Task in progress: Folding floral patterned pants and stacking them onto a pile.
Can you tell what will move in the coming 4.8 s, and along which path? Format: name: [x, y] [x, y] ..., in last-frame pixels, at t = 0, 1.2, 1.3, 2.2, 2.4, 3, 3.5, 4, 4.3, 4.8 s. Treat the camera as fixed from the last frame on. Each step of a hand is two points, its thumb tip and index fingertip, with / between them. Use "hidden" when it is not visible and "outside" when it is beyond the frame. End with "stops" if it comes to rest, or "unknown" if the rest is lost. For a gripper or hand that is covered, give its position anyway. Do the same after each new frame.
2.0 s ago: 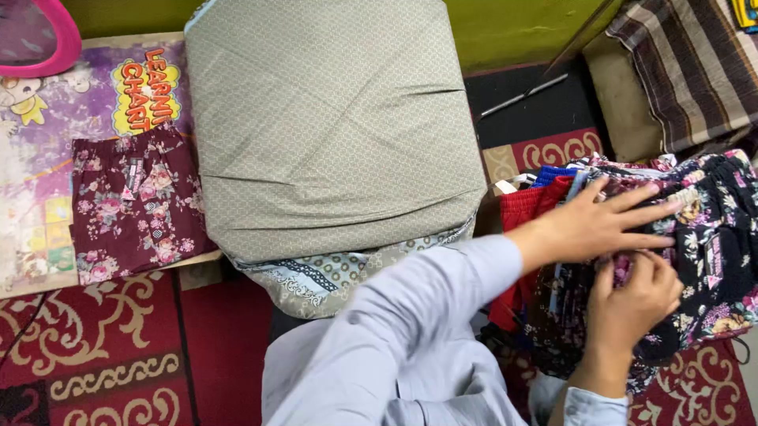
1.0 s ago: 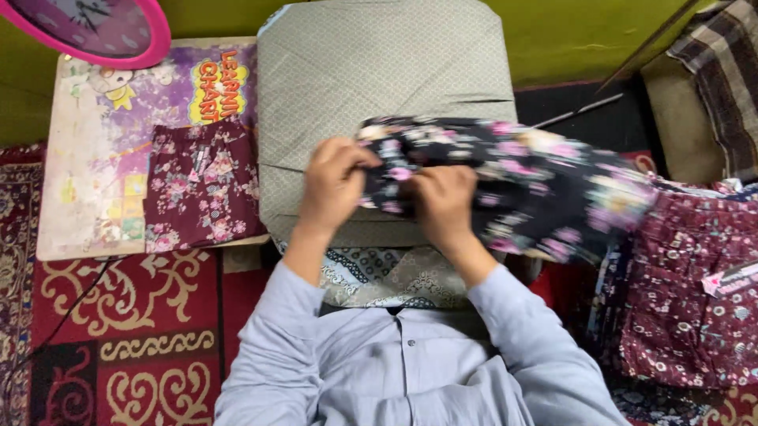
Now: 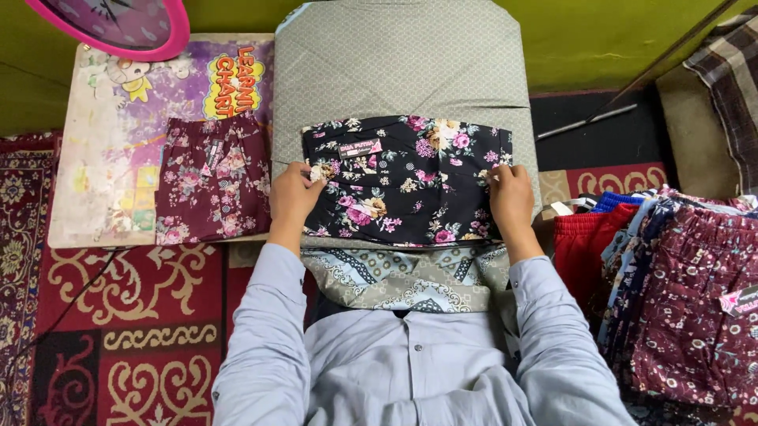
black floral shorts: [406, 180] [401, 185] [400, 186] [405, 95] [408, 127] [401, 157] stops
left hand: [323, 183]/[309, 175] [303, 195]/[301, 185] [302, 199]/[303, 190] [301, 149]/[300, 137] [318, 181]/[308, 180] [314, 208]/[307, 176] [380, 208]/[356, 153] [388, 233]/[374, 169] stops
right hand: [489, 182]/[492, 176] [487, 201]/[482, 179] [487, 202]/[482, 180] [534, 123]/[557, 108] [503, 197]/[498, 186] [512, 187]/[513, 182] [487, 138]/[493, 131] [382, 220]/[387, 182] [446, 207]/[470, 173] [435, 173]/[452, 139]

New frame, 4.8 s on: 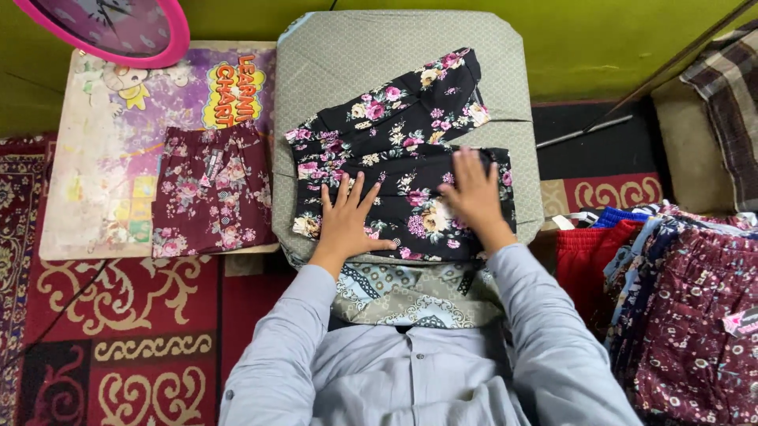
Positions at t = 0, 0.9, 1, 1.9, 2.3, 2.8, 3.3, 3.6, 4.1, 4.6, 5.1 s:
black floral shorts: [400, 163] [391, 209] [388, 209] [393, 208] [386, 216] [386, 212] [383, 218] [382, 228] [382, 193] [398, 118] [391, 153]
left hand: [392, 248]/[378, 185] [344, 252]/[356, 249] [356, 219]/[359, 210] [370, 204]/[354, 157] [383, 203]/[360, 148] [383, 205]/[362, 148] [383, 202]/[359, 146] [326, 168]/[321, 130] [271, 122]/[281, 100] [330, 196]/[339, 182] [331, 252]/[330, 248]
right hand: [438, 186]/[455, 151] [495, 194]/[494, 189] [491, 173]/[504, 162] [499, 178]/[505, 156] [381, 200]/[382, 158] [377, 196]/[381, 149] [455, 121]/[459, 111] [462, 181]/[473, 175] [482, 171]/[481, 153] [519, 192]/[517, 185] [512, 262]/[510, 247]

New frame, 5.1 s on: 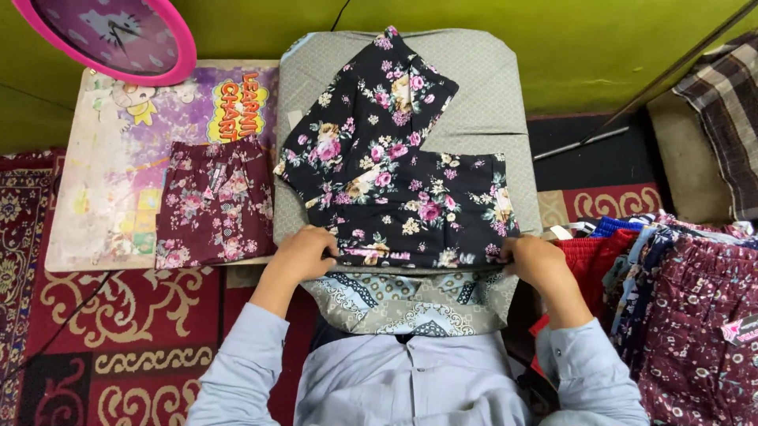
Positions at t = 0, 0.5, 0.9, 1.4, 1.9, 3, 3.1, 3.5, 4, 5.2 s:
black floral shorts: [391, 166] [394, 165] [396, 165] [390, 173] [389, 220] [392, 239] [392, 238] [390, 245] [387, 280] [391, 167]
left hand: [332, 262]/[331, 258] [392, 237]/[374, 194] [395, 239]/[376, 195] [411, 270]/[400, 219] [357, 285]/[357, 282] [378, 215]/[351, 174] [377, 216]/[351, 174] [367, 206]/[349, 174] [308, 216]/[310, 202] [326, 255]/[331, 251]
right hand: [510, 273]/[508, 258] [389, 249]/[396, 206] [427, 222]/[453, 183] [452, 179]/[455, 156] [460, 266]/[458, 257] [372, 212]/[372, 169] [385, 194]/[388, 151] [463, 134]/[467, 129] [445, 298]/[444, 284] [525, 240]/[517, 243]

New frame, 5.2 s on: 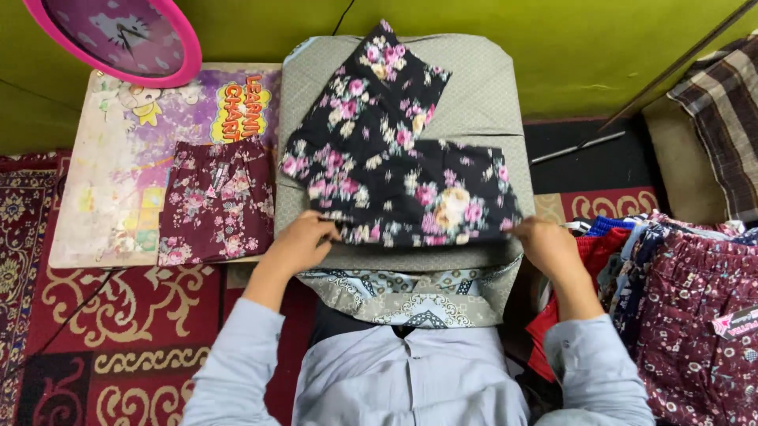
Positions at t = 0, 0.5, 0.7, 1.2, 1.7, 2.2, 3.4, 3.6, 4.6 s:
black floral shorts: [391, 160] [392, 182] [391, 183] [391, 181] [392, 185] [395, 218] [394, 211] [394, 215] [399, 246]
left hand: [326, 245]/[331, 241] [388, 237]/[379, 200] [387, 238]/[375, 201] [388, 240]/[378, 203] [384, 238]/[376, 209] [357, 215]/[355, 205] [378, 213]/[353, 171] [373, 209]/[352, 170] [313, 221]/[316, 204]
right hand: [521, 234]/[513, 236] [393, 236]/[391, 209] [430, 237]/[445, 198] [387, 240]/[391, 199] [477, 190]/[480, 185] [474, 202]/[483, 197] [436, 136]/[434, 107] [448, 129]/[445, 125] [470, 258]/[468, 244]

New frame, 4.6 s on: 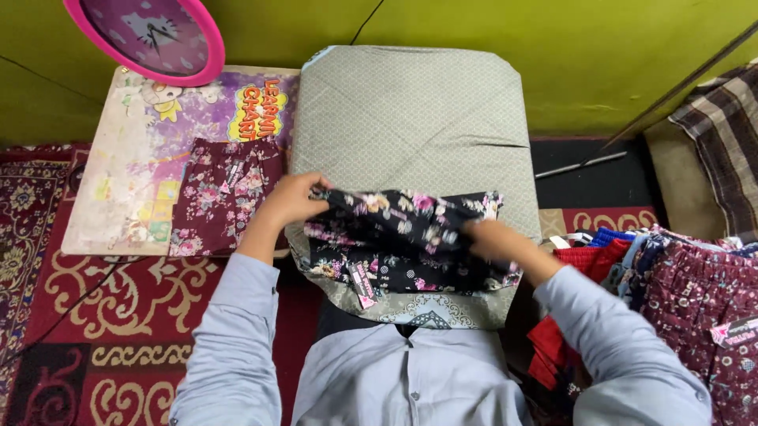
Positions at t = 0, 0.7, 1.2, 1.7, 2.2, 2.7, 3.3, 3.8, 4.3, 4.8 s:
black floral shorts: [405, 237] [410, 148] [403, 175] [402, 173] [403, 170] [405, 178] [395, 236] [396, 235] [397, 238] [400, 248]
left hand: [324, 207]/[328, 191] [338, 217]/[343, 212] [347, 240]/[344, 227] [395, 231]/[380, 192] [395, 233]/[382, 191] [404, 262]/[401, 256] [390, 203]/[389, 173] [390, 208]/[371, 172] [392, 207]/[373, 169] [340, 184]/[334, 159]
right hand: [473, 252]/[471, 239] [524, 224]/[520, 215] [510, 250]/[524, 241] [462, 228]/[482, 196] [396, 235]/[405, 189] [480, 185]/[483, 180] [407, 200]/[410, 174] [448, 193]/[472, 171] [448, 148]/[457, 127] [455, 230]/[470, 221]

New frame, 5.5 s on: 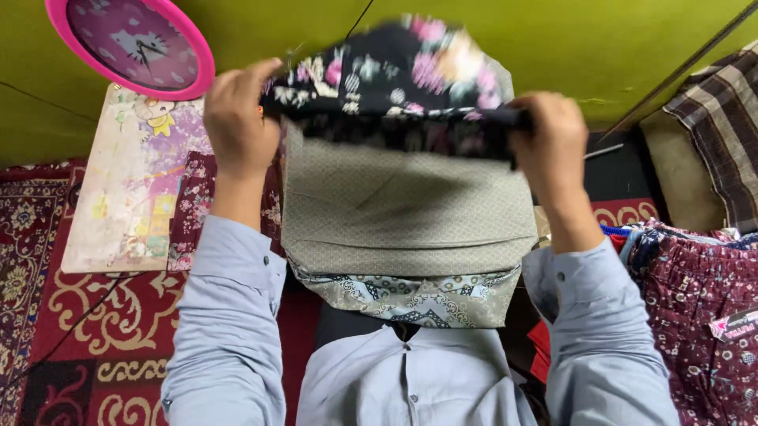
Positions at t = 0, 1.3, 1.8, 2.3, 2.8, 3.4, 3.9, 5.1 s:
black floral shorts: [397, 95] [397, 168] [400, 176] [400, 179] [395, 249] [394, 248] [394, 250] [385, 132]
left hand: [256, 85]/[272, 62] [399, 245]/[385, 199] [402, 254]/[395, 205] [406, 269]/[398, 258] [355, 268]/[355, 263] [386, 224]/[362, 180] [385, 226]/[362, 180] [253, 122]/[250, 103]
right hand: [519, 131]/[516, 104] [394, 251]/[404, 208] [439, 227]/[462, 198] [464, 190]/[468, 166] [472, 262]/[465, 263] [459, 205]/[480, 177] [418, 185]/[421, 155] [509, 147]/[518, 139]

